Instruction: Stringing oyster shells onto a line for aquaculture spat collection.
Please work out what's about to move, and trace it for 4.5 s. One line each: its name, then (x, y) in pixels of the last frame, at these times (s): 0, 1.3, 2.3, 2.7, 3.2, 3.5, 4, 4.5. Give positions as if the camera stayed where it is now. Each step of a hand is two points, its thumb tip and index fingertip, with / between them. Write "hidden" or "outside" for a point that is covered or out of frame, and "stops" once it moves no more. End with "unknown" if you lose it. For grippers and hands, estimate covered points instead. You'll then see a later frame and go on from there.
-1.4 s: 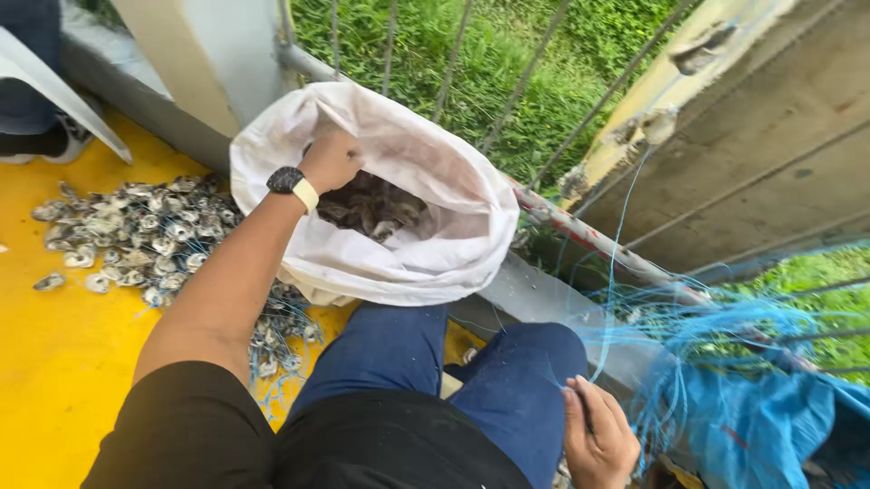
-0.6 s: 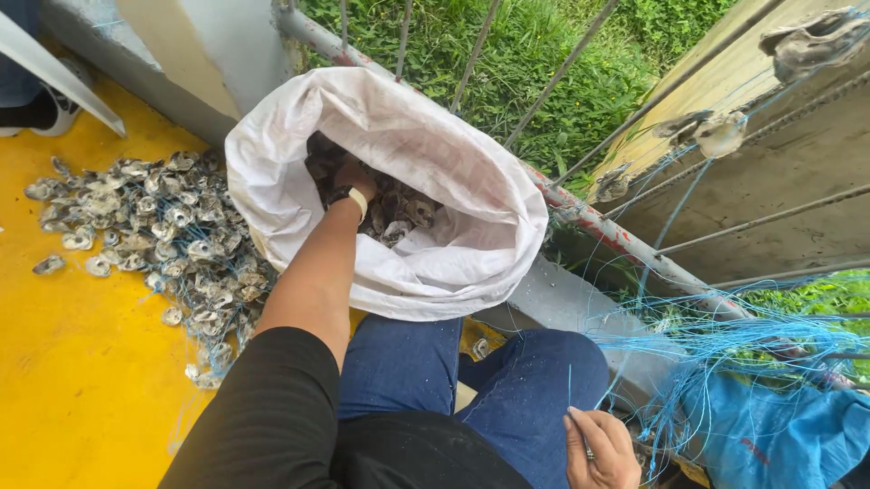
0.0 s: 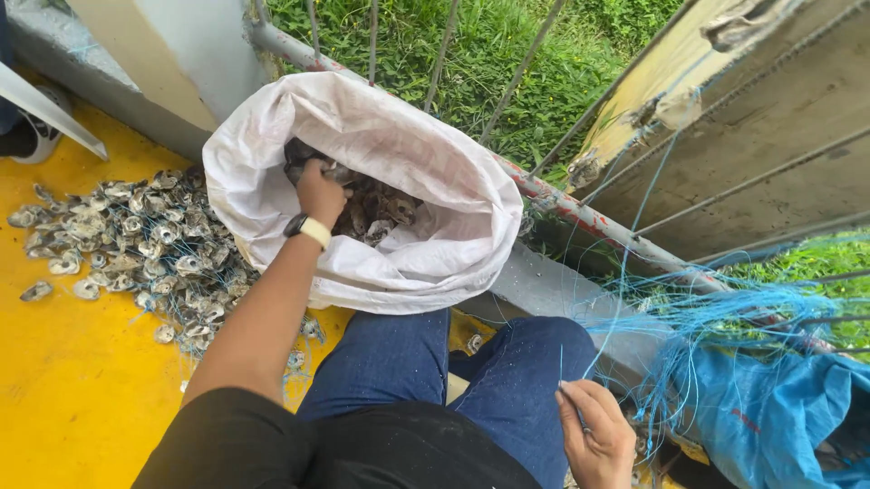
blue nylon line: (624, 272) (631, 337) (626, 324) (609, 312) (566, 355) (570, 359) (565, 357) (573, 357)
oval cream and brown oyster shell: (334, 171) (531, 344) (553, 353) (566, 386) (577, 291) (593, 270) (598, 258) (604, 257)
left hand: (333, 176)/(334, 169) (557, 330)/(589, 291) (574, 381)/(599, 343) (571, 375)/(594, 343) (577, 296)/(596, 291) (591, 274)/(615, 267) (600, 261)/(620, 251) (609, 256)/(628, 244)
right hand: (561, 396)/(567, 386) (591, 400)/(591, 388) (572, 385)/(583, 372) (603, 409)/(605, 410) (543, 439)/(542, 433) (531, 455)/(529, 454) (523, 462)/(520, 463) (528, 472)/(524, 472)

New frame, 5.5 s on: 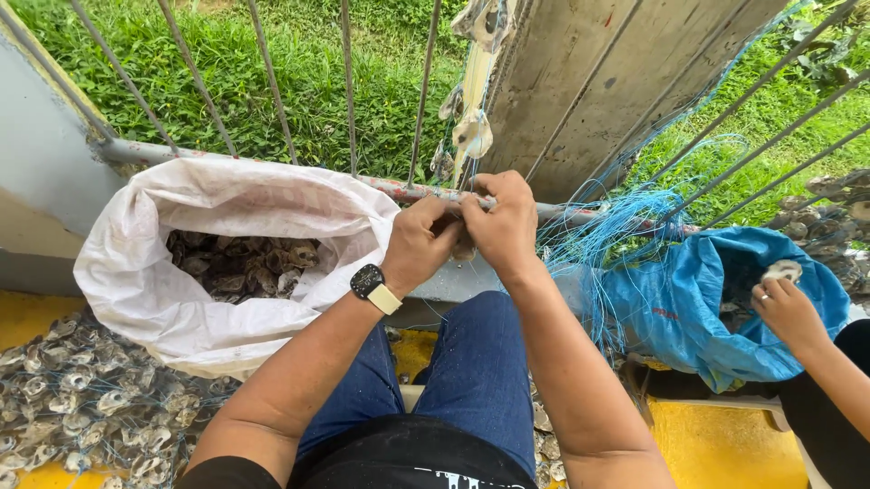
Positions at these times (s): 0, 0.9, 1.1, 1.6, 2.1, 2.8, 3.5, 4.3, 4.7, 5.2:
blue nylon line: (462, 183) (456, 301) (455, 283) (477, 266) (443, 246) (433, 247) (446, 254) (441, 227) (446, 245) (448, 246)
oval cream and brown oyster shell: (464, 244) (468, 237) (457, 214) (442, 166) stops
pale oyster shell: hidden hidden hidden hidden hidden (261, 263) (350, 263) hidden hidden hidden
left hand: (458, 222)/(461, 209) (465, 226)/(470, 215) (457, 200)/(455, 195) (415, 204)/(406, 181) (212, 281)/(213, 278) (257, 266)/(258, 263) (351, 277)/(347, 268) (219, 225)/(200, 210) (228, 257)/(229, 257) (230, 267)/(228, 264)
right hand: (469, 195)/(475, 183) (458, 368)/(454, 361) (464, 370)/(460, 363) (492, 329)/(488, 320) (461, 327)/(459, 318) (441, 331)/(440, 318) (453, 334)/(452, 330) (454, 317)/(453, 312) (445, 326)/(443, 322) (455, 339)/(453, 333)

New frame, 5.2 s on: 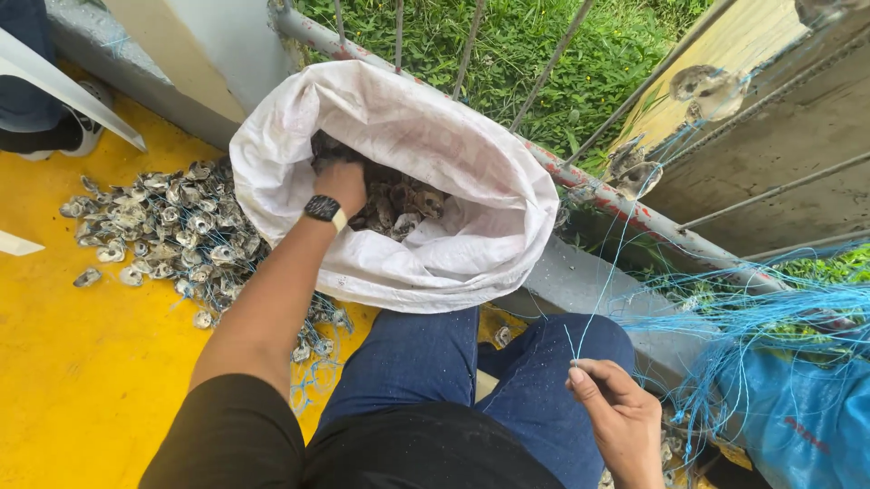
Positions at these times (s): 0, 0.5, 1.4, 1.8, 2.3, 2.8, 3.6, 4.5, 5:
blue nylon line: (609, 272) (615, 257) (618, 282) (607, 269) (584, 262) (590, 256) (612, 261) (573, 300) (583, 285)
small whitish oyster shell: hidden hidden hidden hidden (497, 271) (587, 353) outside outside outside
left hand: (358, 184)/(356, 180) (380, 156)/(378, 145) (369, 205)/(379, 198) (416, 206)/(429, 202) (450, 245)/(457, 239) (484, 285)/(493, 276) (541, 345)/(561, 301) (559, 322)/(566, 319) (562, 318)/(570, 313)
right hand: (575, 375)/(573, 365) (579, 358)/(577, 350) (575, 380)/(572, 373) (570, 372)/(568, 363) (533, 344)/(532, 334) (527, 331)/(526, 324) (546, 339)/(544, 328) (532, 411)/(531, 409) (526, 408)/(527, 408)

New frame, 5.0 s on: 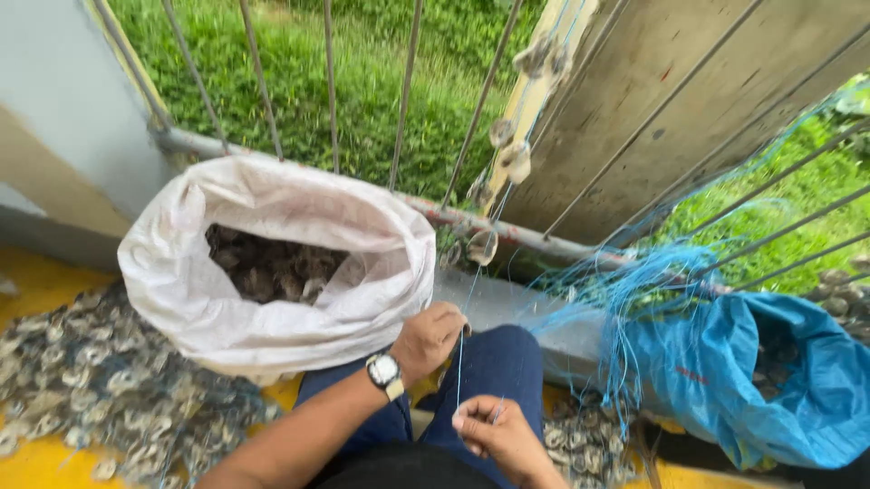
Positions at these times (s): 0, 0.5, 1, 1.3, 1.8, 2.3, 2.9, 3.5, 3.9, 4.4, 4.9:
blue nylon line: (470, 296) (473, 305) (485, 301) (490, 301) (482, 310) (476, 301) (508, 274) (460, 268) (482, 270) (467, 277) (463, 291)
small whitish oyster shell: (464, 327) (468, 338) (468, 366) (467, 359) (464, 353) (441, 345) (436, 308) stops
rough grey-brown oyster shell: hidden hidden hidden hidden hidden hidden hidden hidden hidden (333, 293) (421, 333)
left hand: (460, 327)/(464, 320) (465, 338)/(468, 331) (469, 350)/(470, 346) (465, 348)/(465, 340) (464, 346)/(471, 335) (463, 333)/(460, 330) (248, 292)/(268, 277) (269, 302)/(270, 283) (252, 296)/(253, 292) (323, 284)/(328, 274) (423, 333)/(435, 321)
right hand: (458, 421)/(460, 422) (459, 430)/(462, 433) (487, 316)/(479, 315) (475, 328)/(490, 324) (465, 414)/(466, 412) (460, 425)/(461, 421) (502, 371)/(497, 355) (485, 371)/(484, 362) (485, 373)/(483, 365) (471, 368)/(469, 358) (455, 389)/(452, 375)

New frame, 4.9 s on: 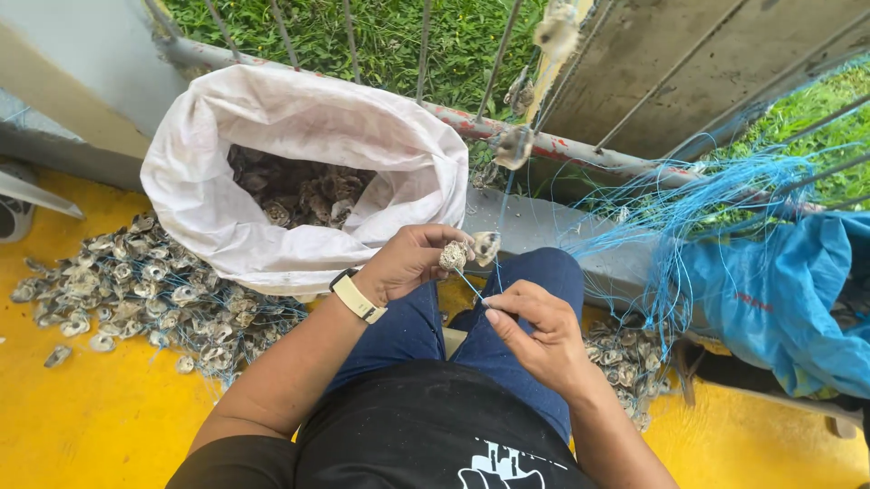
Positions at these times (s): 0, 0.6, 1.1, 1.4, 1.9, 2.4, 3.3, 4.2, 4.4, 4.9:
blue nylon line: (503, 211) (542, 212) (517, 198) (560, 195) (524, 207) (540, 208) (525, 212) (528, 214) (545, 214) (530, 219)
rough grey-brown oyster shell: (454, 255) (458, 252) (484, 276) (482, 269) (504, 294) (511, 288) (502, 303) (496, 302) (497, 306) (502, 299)
left hand: (456, 256)/(470, 243) (450, 242)/(459, 224) (465, 270)/(472, 256) (467, 267)/(463, 260) (492, 271)/(507, 263) (496, 285)/(510, 274) (494, 288)/(510, 283) (505, 284)/(510, 277) (505, 281)/(509, 277) (505, 311)/(515, 301)
right hand: (490, 316)/(488, 301) (494, 308)/(494, 298) (496, 296)/(499, 290) (517, 284)/(517, 275) (512, 279)/(504, 272) (519, 278)/(514, 279) (518, 292)/(514, 287) (505, 295)/(503, 291) (506, 294)/(505, 288) (518, 300)/(512, 296)

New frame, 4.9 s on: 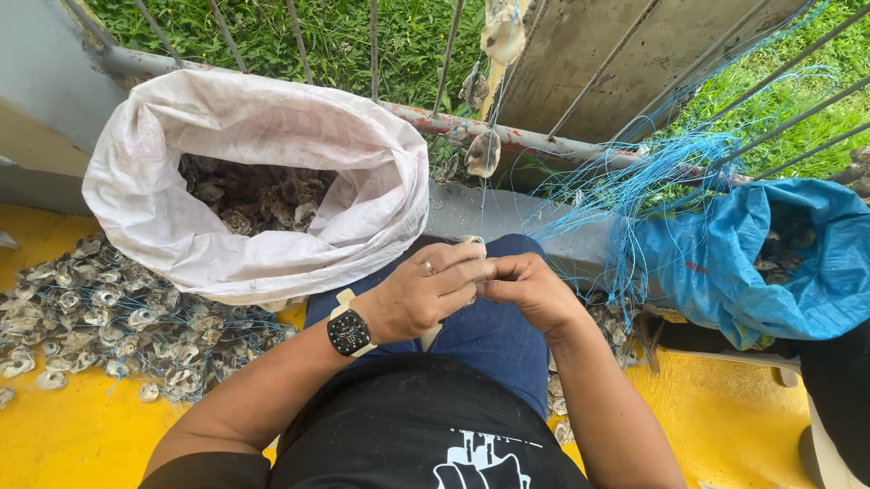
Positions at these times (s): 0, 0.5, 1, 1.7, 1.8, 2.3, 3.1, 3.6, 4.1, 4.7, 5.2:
blue nylon line: (483, 206) (514, 198) (500, 203) (515, 212) (528, 219) (489, 144) (489, 144) hidden hidden hidden hidden
rough grey-brown oyster shell: (462, 286) (465, 281) (448, 279) (439, 309) hidden hidden hidden hidden hidden hidden hidden
blue nylon line: hidden hidden hidden hidden hidden hidden outside outside outside (513, 203) (419, 313)
left hand: (464, 296)/(472, 285) (461, 276)/(463, 268) (457, 277)/(458, 270) (462, 312)/(459, 311) (457, 317)/(450, 315) (441, 307)/(439, 275) outside outside outside (464, 320)/(480, 307) (366, 307)/(363, 307)
right hand: (479, 286)/(473, 283) (482, 280)/(481, 277) (474, 283)/(472, 278) (475, 310)/(481, 305) (475, 313)/(482, 312) (472, 306)/(481, 289) (494, 286)/(501, 284) unknown

